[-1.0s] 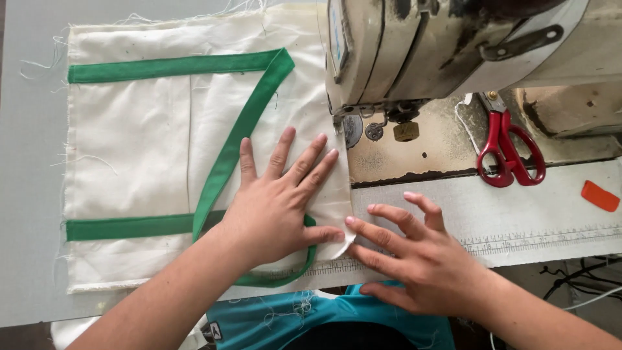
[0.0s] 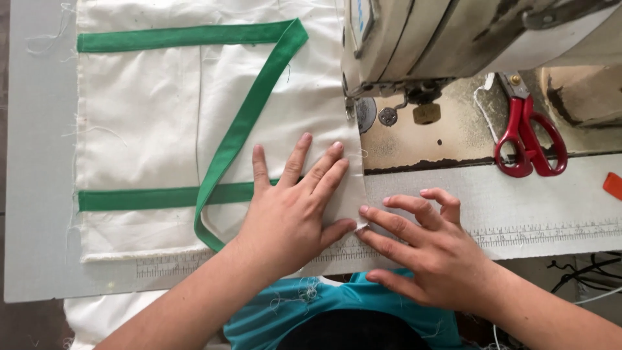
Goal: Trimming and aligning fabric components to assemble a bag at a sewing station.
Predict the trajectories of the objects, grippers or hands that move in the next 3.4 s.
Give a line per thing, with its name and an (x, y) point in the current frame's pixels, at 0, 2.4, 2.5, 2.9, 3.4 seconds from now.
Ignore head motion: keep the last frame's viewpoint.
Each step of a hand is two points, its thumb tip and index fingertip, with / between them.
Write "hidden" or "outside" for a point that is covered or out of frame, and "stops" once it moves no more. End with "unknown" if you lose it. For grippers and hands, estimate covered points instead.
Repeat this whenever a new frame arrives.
white fabric bag with green straps: (216, 126) (102, 134) (101, 184) (76, 251) (93, 263)
red-handled scissors: (523, 124) (523, 124) (526, 122) (519, 150) (353, 278)
left hand: (356, 223)/(344, 158) (253, 123)/(217, 74) (291, 171)/(240, 113) (239, 187)/(162, 137) (96, 173)/(19, 151)

